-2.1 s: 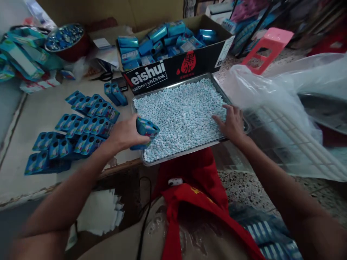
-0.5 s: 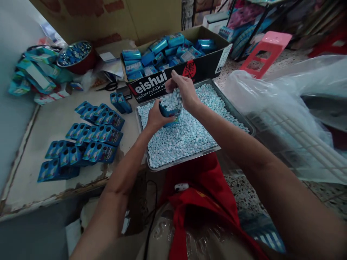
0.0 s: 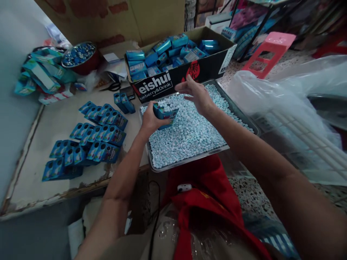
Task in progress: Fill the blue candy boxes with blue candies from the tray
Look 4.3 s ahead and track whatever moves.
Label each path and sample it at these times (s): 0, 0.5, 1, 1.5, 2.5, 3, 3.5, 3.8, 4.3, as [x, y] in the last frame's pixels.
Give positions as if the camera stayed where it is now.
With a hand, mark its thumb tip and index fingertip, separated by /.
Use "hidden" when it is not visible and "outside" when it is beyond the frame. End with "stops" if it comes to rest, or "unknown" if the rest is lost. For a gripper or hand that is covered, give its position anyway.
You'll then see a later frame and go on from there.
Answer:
pair of blue candy boxes: [165, 116] [157, 118] [159, 117] [176, 112] [166, 115] [161, 121] [179, 116] [176, 107] [166, 113]
left hand: [170, 121]/[160, 106] [159, 125]/[152, 109] [164, 120]/[158, 113] [179, 120]/[171, 104] [171, 119]/[162, 104] [162, 130]/[157, 114] [182, 123]/[178, 109] [181, 116]/[171, 100] [170, 119]/[160, 105]
right hand: [187, 71]/[176, 90] [192, 98]/[190, 103] [165, 104]/[165, 105] unknown

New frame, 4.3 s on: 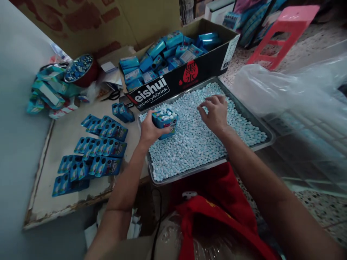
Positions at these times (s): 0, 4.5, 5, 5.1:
pair of blue candy boxes: [165, 123] [48, 185] stops
pair of blue candy boxes: hidden [171, 146] [142, 145] [135, 139]
left hand: [170, 129]/[158, 115] [175, 168]/[165, 128] [155, 159]/[141, 137] [149, 149]/[131, 133]
right hand: [199, 107]/[199, 110] [175, 138]/[178, 142] [173, 130]/[174, 133] [169, 119]/[167, 119]

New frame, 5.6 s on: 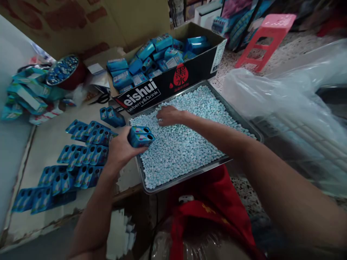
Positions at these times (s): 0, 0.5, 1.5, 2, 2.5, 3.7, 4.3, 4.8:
pair of blue candy boxes: [141, 136] [151, 132] [163, 124] [159, 121] [150, 126] [164, 119] [156, 126] [144, 134]
left hand: [146, 147]/[135, 132] [156, 141]/[150, 129] [170, 130]/[159, 115] [166, 128]/[153, 115] [158, 136]/[149, 119] [174, 127]/[160, 112] [165, 135]/[153, 120] [149, 139]/[141, 125]
right hand: [156, 125]/[157, 123] [185, 109]/[187, 102] unknown

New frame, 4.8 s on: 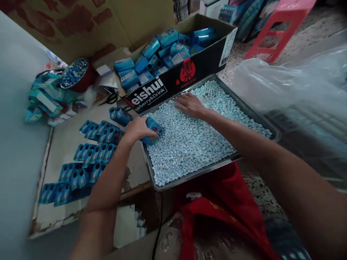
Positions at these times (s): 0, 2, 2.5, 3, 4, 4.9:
pair of blue candy boxes: [152, 131] [152, 133] [84, 214] [96, 174] hidden [80, 178]
left hand: [157, 136]/[149, 122] [163, 147]/[147, 131] [92, 209]/[74, 215] [110, 178]/[88, 184] [128, 78]/[123, 76] unknown
right hand: [174, 104]/[173, 103] [208, 111]/[206, 110] unknown

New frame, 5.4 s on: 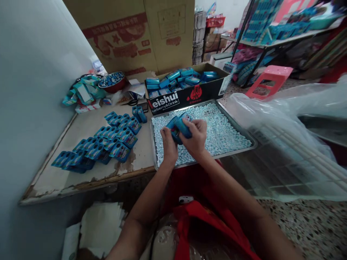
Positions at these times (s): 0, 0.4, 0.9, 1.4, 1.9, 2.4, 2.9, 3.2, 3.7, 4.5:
pair of blue candy boxes: [179, 128] [172, 130] [171, 139] [156, 131] [152, 129] [154, 130] [162, 124] [174, 131] [181, 125] [178, 124]
right hand: [183, 131]/[182, 119] [178, 139]/[178, 129] [173, 147]/[172, 132] [172, 120]/[170, 118] [165, 155]/[163, 155] [174, 162]/[171, 163] [194, 123]/[193, 118] [191, 118]/[190, 118] [190, 97]/[187, 106] [192, 83]/[182, 98]

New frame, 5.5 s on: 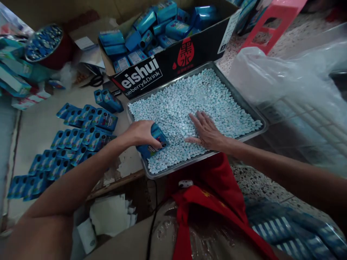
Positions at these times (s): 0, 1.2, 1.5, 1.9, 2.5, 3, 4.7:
pair of blue candy boxes: [152, 140] [157, 124] [158, 120] [155, 121] [161, 109] [155, 114] [115, 113]
right hand: [184, 141]/[188, 117] [159, 47]/[154, 79] [181, 71]/[176, 88] [158, 101]/[162, 104] [192, 76]/[192, 81] [189, 98]/[188, 96] unknown

